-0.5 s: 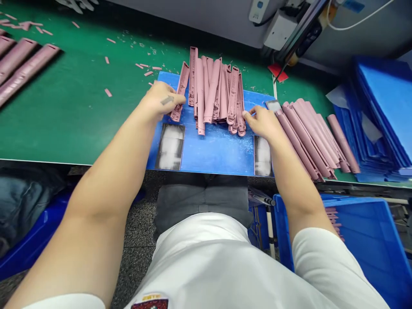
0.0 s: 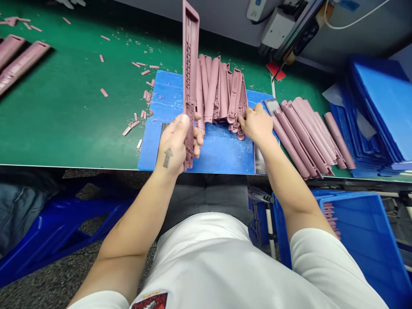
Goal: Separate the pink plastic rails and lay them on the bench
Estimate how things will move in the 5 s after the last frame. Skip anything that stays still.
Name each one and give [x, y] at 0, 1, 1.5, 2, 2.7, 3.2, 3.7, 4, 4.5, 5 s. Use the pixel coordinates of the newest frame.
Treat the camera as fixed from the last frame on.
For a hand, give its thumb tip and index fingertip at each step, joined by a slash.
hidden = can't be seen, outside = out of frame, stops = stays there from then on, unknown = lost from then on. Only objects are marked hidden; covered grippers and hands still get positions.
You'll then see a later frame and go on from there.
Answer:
pink plastic rail: [190, 86] [215, 106] [217, 108] [278, 108] hidden hidden hidden hidden hidden hidden
pink plastic rail: [243, 105] [238, 109] [230, 108] [284, 111] [323, 125] [322, 125] [332, 116] [323, 127] hidden hidden
pink plastic rail: [191, 75] [191, 75] [191, 75] [191, 75] [191, 75] [189, 74] [149, 69] [140, 133] [174, 133] [171, 111]
pink plastic rail: hidden [246, 106] [246, 106] [246, 106] [246, 106] [246, 106] [246, 106] [246, 106] [249, 104] [210, 127]
left hand: [189, 105]/[198, 118] [218, 136]/[223, 136] [220, 138]/[222, 138] [224, 124]/[222, 113] [188, 90]/[184, 87] [196, 87]/[186, 92] [163, 110]/[154, 98] [158, 158]/[168, 157] [173, 133]/[186, 137] [173, 116]/[195, 136]
right hand: [239, 115]/[245, 115] [229, 139]/[217, 138] [227, 139]/[214, 138] [277, 143]/[277, 126] [256, 108]/[253, 113] [322, 130]/[306, 125] [323, 122]/[328, 117] [306, 124]/[307, 122] [246, 116]/[249, 113] [201, 164]/[204, 157]

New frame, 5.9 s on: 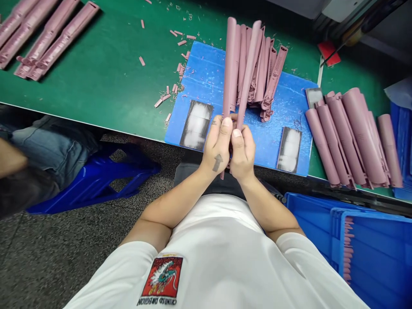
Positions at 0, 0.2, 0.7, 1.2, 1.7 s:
pink plastic rail: [229, 86] [249, 87] [385, 128] hidden hidden
pink plastic rail: [247, 88] [257, 90] [397, 142] [363, 139] [299, 153]
pink plastic rail: [239, 67] [239, 67] [239, 67] [220, 71] [230, 27]
left hand: [230, 113]/[235, 124] [237, 127]/[244, 111] [230, 71]/[227, 75] [227, 71]/[221, 69] [213, 70]/[203, 60]
right hand: [236, 128]/[225, 131] [244, 132]/[229, 125] [386, 139]/[383, 141] [292, 79]/[292, 90] [310, 151]/[317, 141]

